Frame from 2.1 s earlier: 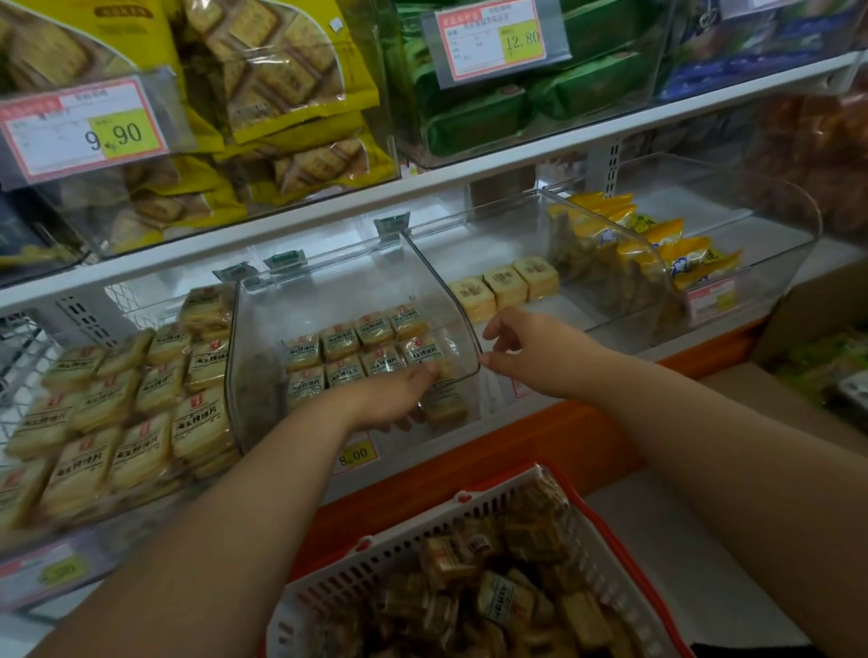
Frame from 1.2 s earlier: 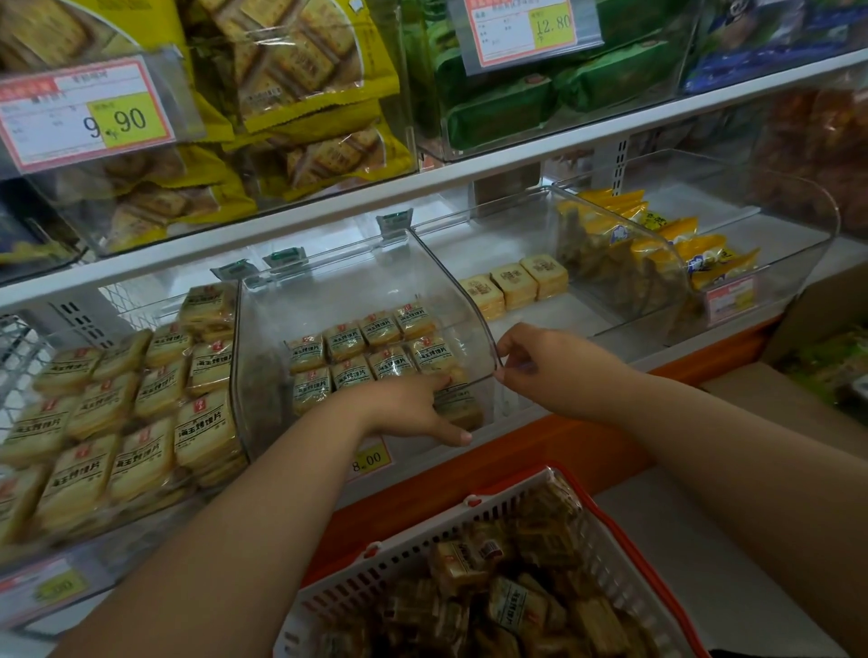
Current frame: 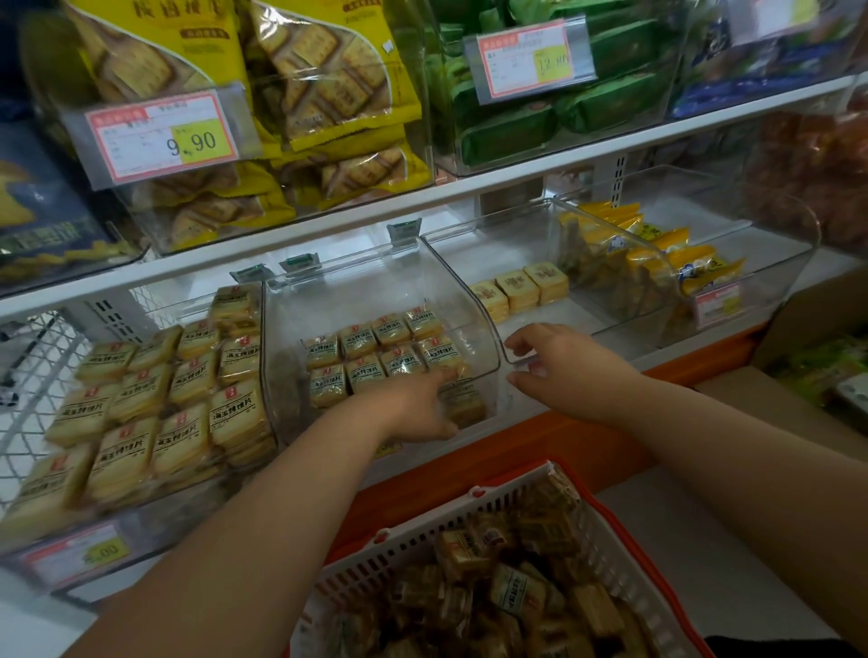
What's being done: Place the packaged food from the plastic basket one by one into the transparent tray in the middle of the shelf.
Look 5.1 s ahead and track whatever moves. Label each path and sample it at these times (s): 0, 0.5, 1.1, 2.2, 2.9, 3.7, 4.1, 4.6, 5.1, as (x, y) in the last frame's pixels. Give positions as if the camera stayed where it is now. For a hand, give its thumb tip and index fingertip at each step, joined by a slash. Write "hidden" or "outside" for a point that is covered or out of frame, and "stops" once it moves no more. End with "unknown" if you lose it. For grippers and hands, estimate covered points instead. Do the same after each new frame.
green-label cracker pack: hidden hidden hidden (398, 360) (423, 409) (428, 416) (428, 413) (426, 401) (426, 401)
left hand: (460, 426)/(456, 361) (511, 609)/(511, 550) (479, 631)/(482, 571) (383, 357)/(375, 336) (410, 386)/(397, 384) (429, 366)/(428, 377) (447, 428)/(427, 389) (449, 494)/(449, 458) outside/(409, 625)
right hand: (505, 370)/(503, 338) (526, 569)/(520, 544) outside/(549, 646) (426, 334)/(429, 312) (459, 338)/(454, 322) (462, 342)/(460, 322) (462, 359)/(456, 340) (459, 492)/(456, 477) (507, 631)/(489, 585)

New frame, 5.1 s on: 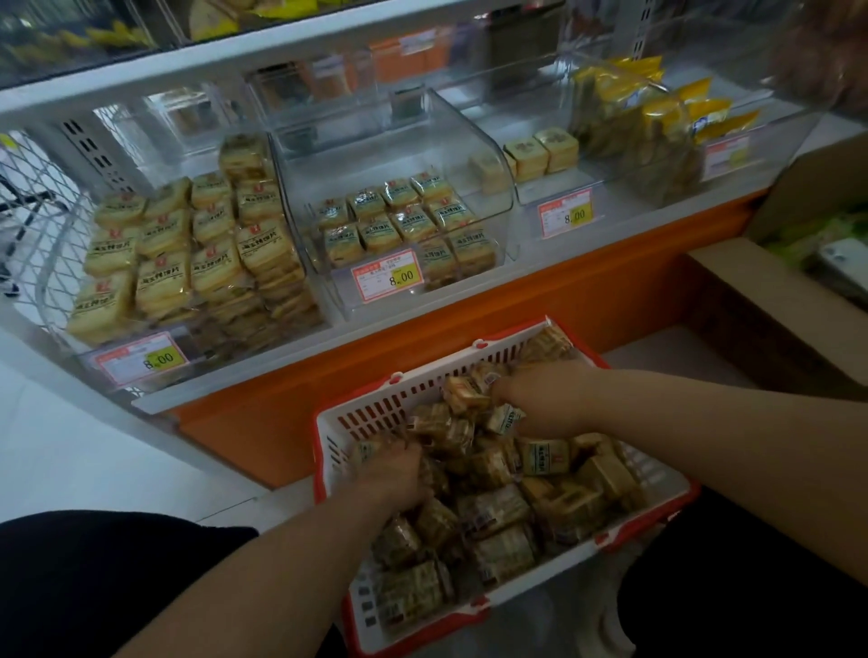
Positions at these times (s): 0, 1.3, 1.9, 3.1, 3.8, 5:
brown-label cracker pack: hidden (324, 257) (152, 152) (200, 170) stops
left hand: (432, 489)/(420, 448) (305, 247)/(305, 251) (156, 170)/(119, 151) (212, 213)/(193, 183) (430, 512)/(444, 473) (422, 377)/(417, 282)
right hand: (508, 427)/(493, 401) (335, 302)/(330, 230) (232, 224)/(265, 187) (280, 252)/(281, 216) (482, 461)/(484, 443) (414, 293)/(423, 297)

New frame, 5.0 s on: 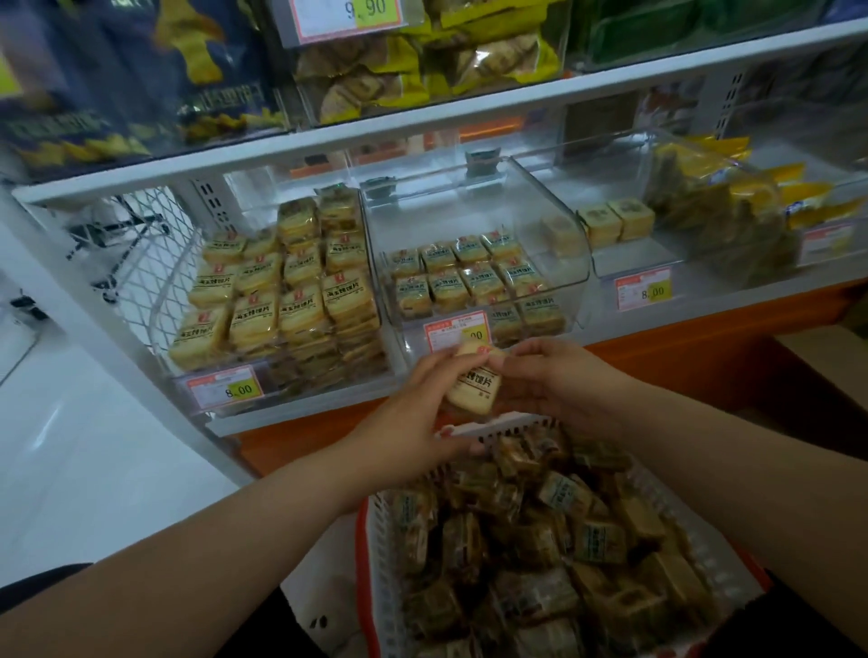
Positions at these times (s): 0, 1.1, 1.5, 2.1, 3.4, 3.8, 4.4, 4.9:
brown-label cracker pack: (475, 384) (256, 227) (266, 226) (257, 229) stops
brown-label cracker pack: hidden hidden hidden hidden (521, 466) (500, 450) (457, 428) (418, 404)
left hand: (486, 444)/(492, 349) (269, 248)/(254, 211) (273, 244)/(262, 208) (297, 283)/(295, 257) (454, 488)/(478, 464) (481, 505)/(464, 497) (465, 410)/(465, 424) (419, 395)/(415, 377)
right hand: (486, 358)/(492, 360) (346, 271)/(353, 240) (344, 273)/(350, 247) (397, 348)/(396, 309) (517, 451)/(523, 452) (502, 419)/(490, 430) (484, 371)/(474, 429) (428, 375)/(446, 358)

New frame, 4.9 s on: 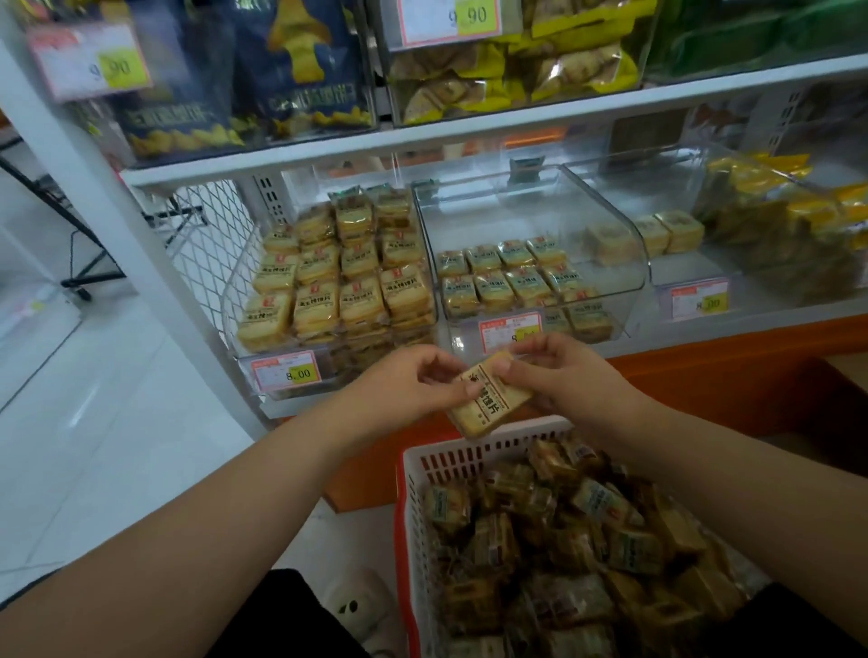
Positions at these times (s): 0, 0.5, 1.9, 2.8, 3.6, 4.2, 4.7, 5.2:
brown-label cracker pack: (487, 395) (345, 246) (288, 222) (280, 221) stops
green-label cracker pack: hidden hidden hidden hidden hidden hidden (554, 506) (520, 380)
left hand: (482, 387)/(473, 371) (359, 274)/(354, 213) (328, 237)/(297, 207) (340, 231)/(339, 199) (509, 436)/(517, 412) (524, 582)/(525, 532) (527, 514)/(539, 499) (510, 396)/(520, 345)
right hand: (491, 369)/(503, 355) (366, 201)/(363, 229) (345, 239)/(353, 237) (347, 236)/(355, 235) (547, 494)/(547, 496) (570, 539)/(579, 541) (571, 516)/(561, 486) (526, 367)/(515, 378)

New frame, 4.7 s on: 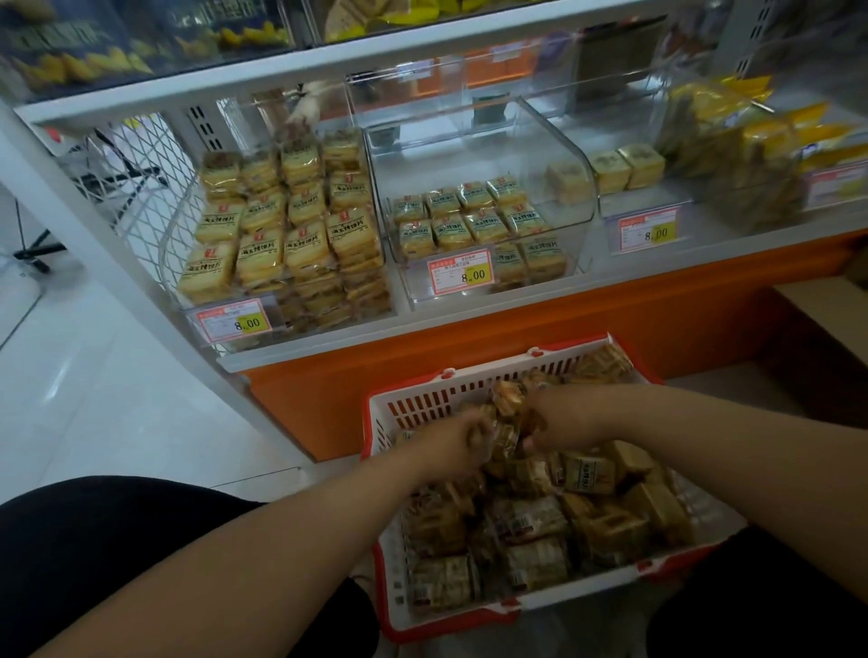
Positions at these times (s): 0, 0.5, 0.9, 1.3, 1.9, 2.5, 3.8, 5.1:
green-label cracker pack: (507, 437) (465, 315) (438, 304) (408, 272) (458, 176) (459, 244) hidden (461, 262)
left hand: (484, 446)/(496, 432) (453, 331)/(462, 280) (432, 344)/(419, 240) (395, 288)/(375, 262) (476, 212)/(454, 135) (452, 262)/(464, 237) (504, 292)/(499, 228) (523, 440)/(528, 394)
right hand: (520, 443)/(514, 418) (470, 302)/(462, 315) (444, 281)/(441, 287) (420, 275)/(420, 252) (477, 196)/(482, 198) (542, 165)/(548, 174) (529, 234)/(536, 236) (561, 415)/(556, 398)

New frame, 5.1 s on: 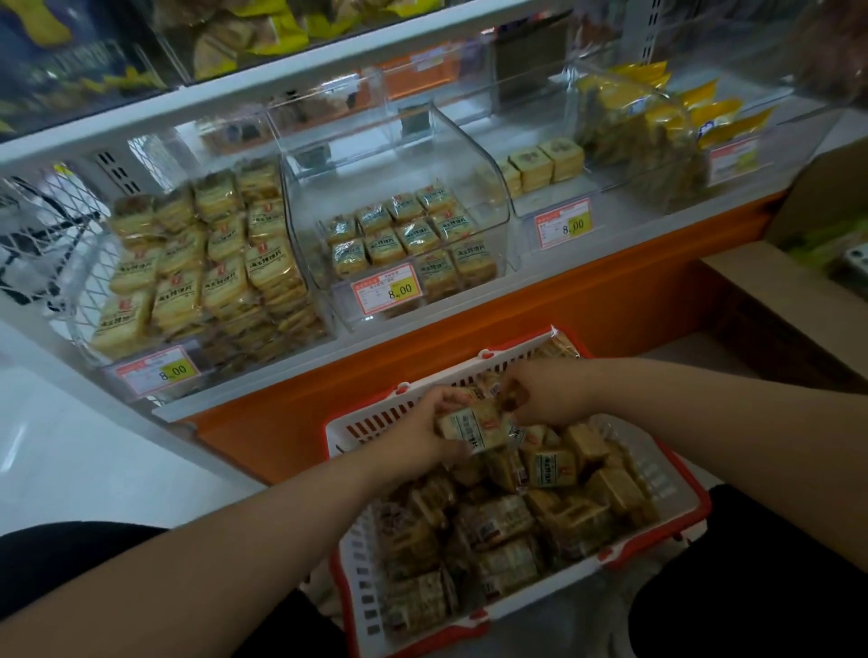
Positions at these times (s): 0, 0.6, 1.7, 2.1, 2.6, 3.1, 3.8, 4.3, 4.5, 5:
green-label cracker pack: (473, 427) (410, 265) (356, 289) (356, 286) (350, 287) stops
green-label cracker pack: (534, 438) (534, 438) (534, 438) (534, 438) (534, 438) (534, 438) (534, 438) (502, 433) (472, 399) (452, 249)
left hand: (472, 447)/(472, 401) (392, 268)/(378, 261) (322, 269)/(323, 234) (320, 267)/(323, 235) (321, 267)/(321, 236) (341, 295)/(337, 259) (451, 401)/(457, 383) (436, 403)/(445, 374) (447, 412)/(464, 355) (442, 276)/(437, 201)
right hand: (504, 418)/(501, 401) (421, 256)/(431, 239) (358, 286)/(359, 280) (361, 284)/(374, 270) (352, 292)/(351, 306) (418, 270)/(407, 278) (492, 436)/(493, 418) (509, 444)/(512, 424) (481, 395)/(474, 374) (449, 213)/(444, 232)

